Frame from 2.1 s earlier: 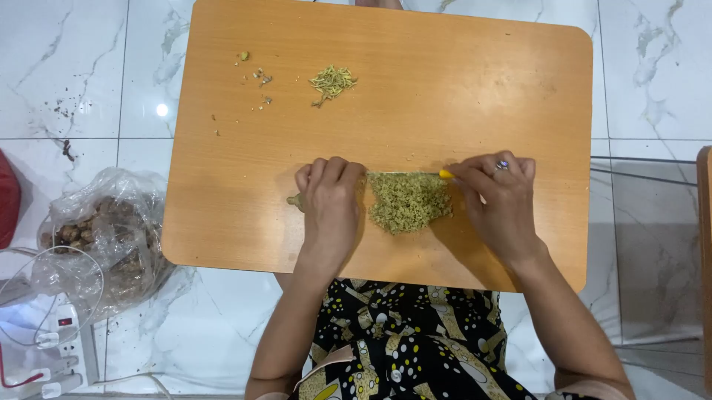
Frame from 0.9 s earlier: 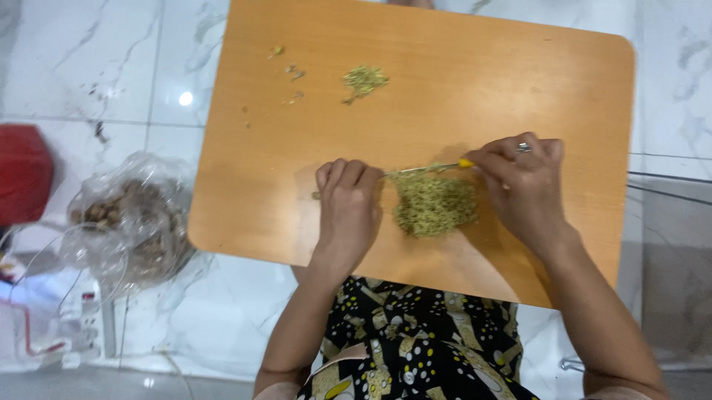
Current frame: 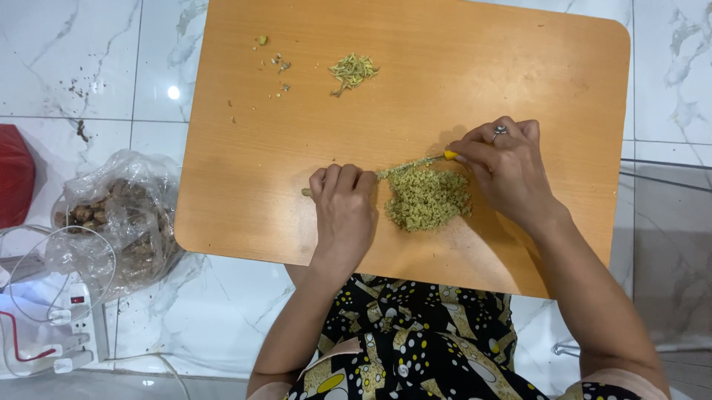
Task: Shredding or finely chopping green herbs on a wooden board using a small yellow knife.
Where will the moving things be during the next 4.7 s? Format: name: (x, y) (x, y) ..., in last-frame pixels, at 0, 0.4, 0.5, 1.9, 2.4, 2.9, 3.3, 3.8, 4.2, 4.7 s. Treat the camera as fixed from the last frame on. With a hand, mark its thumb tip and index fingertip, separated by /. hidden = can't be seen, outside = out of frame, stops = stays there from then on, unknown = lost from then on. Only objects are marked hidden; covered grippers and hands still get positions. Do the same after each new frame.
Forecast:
small yellow-handled knife: (435, 158) (438, 157) (438, 157) (455, 182) (453, 202) (460, 202) (454, 209) (454, 211) (450, 214) (448, 216)
left hand: (362, 188)/(374, 183) (358, 193)/(373, 184) (358, 194)/(374, 183) (385, 207)/(389, 199) (384, 198)/(392, 201) (380, 191)/(392, 194) (384, 194)/(392, 198) (382, 193)/(389, 198) (376, 197)/(388, 203) (381, 200)/(386, 201)
right hand: (457, 155)/(455, 154) (457, 153)/(457, 152) (457, 152)/(456, 150) (478, 177)/(472, 173) (485, 202)/(471, 205) (492, 205)/(480, 206) (481, 212)/(470, 211) (479, 212)/(471, 210) (476, 219)/(472, 219) (477, 219)/(466, 219)

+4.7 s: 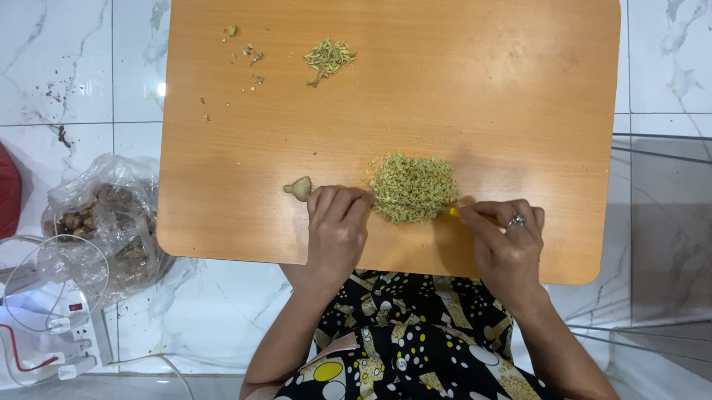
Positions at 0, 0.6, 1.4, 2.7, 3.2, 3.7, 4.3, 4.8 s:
small yellow-handled knife: (439, 210) (438, 214) (438, 211) (437, 219) (431, 218) (432, 222) (429, 224) (431, 228)
left hand: (368, 196)/(374, 197) (363, 197)/(373, 200) (362, 196)/(370, 197) (355, 202)/(366, 201) (364, 201)/(366, 202) (360, 202)/(366, 203) (362, 200)/(366, 203) (357, 206)/(364, 199)
right hand: (471, 211)/(460, 212) (466, 217)/(459, 215) (473, 215)/(465, 215) (468, 224)/(457, 221) (458, 220)/(448, 217) (462, 224)/(452, 223) (452, 228)/(446, 226) (468, 245)/(450, 229)

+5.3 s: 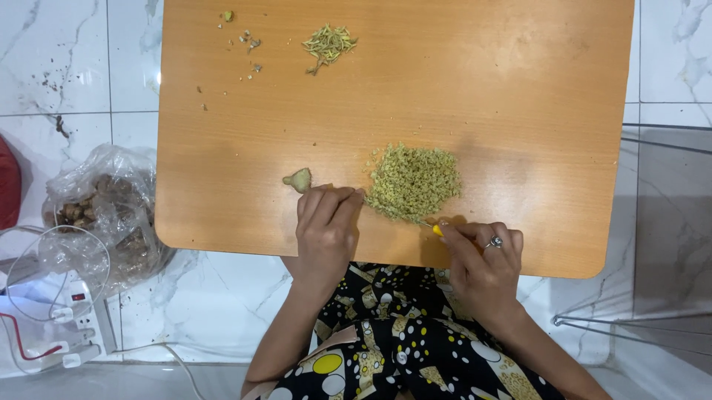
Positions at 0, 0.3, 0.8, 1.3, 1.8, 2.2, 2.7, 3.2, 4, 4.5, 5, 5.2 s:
small yellow-handled knife: (425, 224) (424, 226) (422, 225) (429, 227) (423, 230) (427, 232) (422, 231) (437, 216) (450, 210) (440, 207) (443, 209) (449, 202)
left hand: (358, 193)/(362, 194) (358, 194)/(362, 195) (355, 194)/(359, 195) (354, 198)/(360, 201) (353, 199)/(360, 202) (351, 208)/(359, 200) (348, 209)/(359, 200) (365, 189)/(373, 188) (364, 192)/(374, 184) (365, 190)/(375, 189) (366, 191)/(374, 192) (368, 188)/(379, 189)
right hand: (449, 231)/(442, 227) (447, 234)/(440, 230) (443, 232)/(438, 230) (455, 234)/(445, 229) (445, 239)/(437, 234) (460, 249)/(447, 230) (454, 247)/(439, 229) (460, 223)/(454, 220) (482, 215)/(470, 214) (467, 209)/(460, 213) (472, 213)/(464, 212) (478, 203)/(469, 204)

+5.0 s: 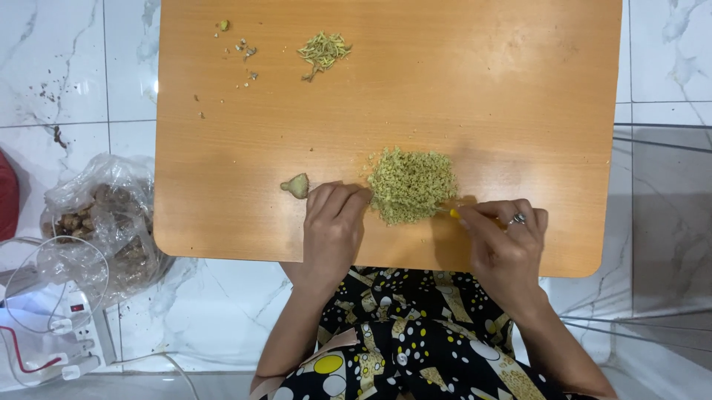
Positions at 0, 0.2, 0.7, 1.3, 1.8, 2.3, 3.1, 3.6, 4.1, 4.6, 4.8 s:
small yellow-handled knife: (439, 209) (445, 201) (444, 198) (449, 191) (442, 195) (446, 200) (437, 201) (432, 198) stops
left hand: (363, 193)/(371, 194) (365, 190)/(376, 190) (367, 190)/(376, 189) (359, 181)/(375, 175) (365, 184)/(375, 174) (363, 190)/(377, 174) (360, 194)/(373, 174) (353, 188)/(371, 160) (355, 195)/(369, 168) (353, 186)/(376, 154) (355, 185)/(374, 155)
right hand: (469, 212)/(460, 212) (474, 201)/(465, 203) (469, 194)/(464, 196) (477, 192)/(469, 192) (470, 196)/(459, 197) (477, 204)/(465, 204) (465, 206)/(455, 208) (457, 208)/(447, 203) (449, 216)/(445, 212) stops

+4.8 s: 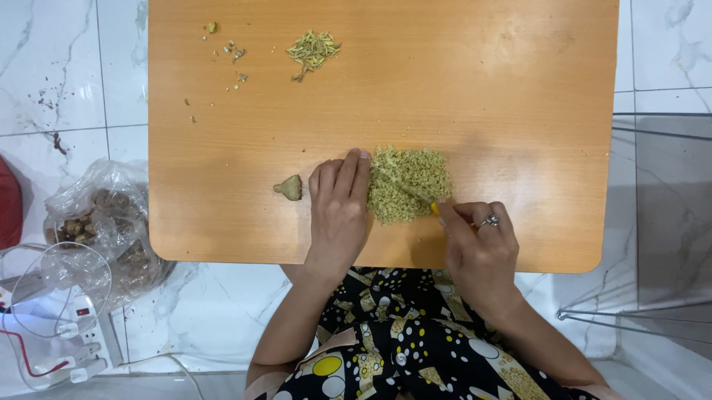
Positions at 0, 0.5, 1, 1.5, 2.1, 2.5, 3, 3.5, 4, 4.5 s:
small yellow-handled knife: (424, 200) (434, 198) (428, 197) (434, 197) (431, 198) (442, 195) (432, 195) (445, 193) (436, 194) (453, 191)
left hand: (350, 185)/(368, 155) (352, 184)/(376, 147) (358, 177)/(377, 147) (357, 177)/(382, 141) (365, 178)/(380, 148) (369, 169)/(390, 136) (368, 166)/(388, 138) (374, 172)/(398, 132) (380, 161)/(396, 133) (385, 164)/(409, 129)
right hand: (445, 212)/(440, 207) (453, 212)/(450, 203) (445, 211)/(440, 204) (456, 212)/(449, 201) (450, 212)/(443, 203) (461, 212)/(457, 198) (446, 211)/(443, 198) (466, 211)/(457, 197) (458, 212)/(445, 197) (473, 213)/(467, 200)

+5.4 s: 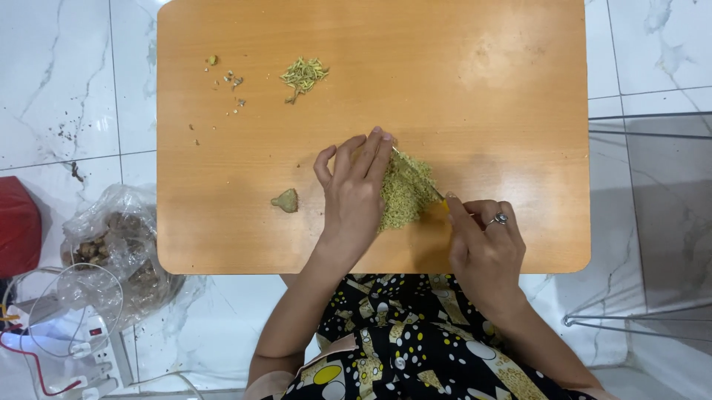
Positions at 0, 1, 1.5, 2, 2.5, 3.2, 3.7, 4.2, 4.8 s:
small yellow-handled knife: (437, 193) (440, 196) (432, 198) (451, 178) (441, 191) (435, 190) stops
left hand: (365, 177)/(390, 138) (375, 171)/(398, 143) (375, 172)/(392, 149) (378, 161)/(403, 131) (368, 179)/(389, 146) (365, 169)/(381, 145) (374, 163)/(385, 138) (369, 162)/(390, 137) (377, 160)/(387, 143)
right hand: (460, 211)/(448, 198) (460, 211)/(453, 201) (452, 216)/(444, 207) (471, 193)/(463, 185) (464, 203)/(454, 195) (459, 201)/(448, 195) (451, 198)/(442, 192) (461, 198)/(453, 187) (456, 198)/(449, 190)

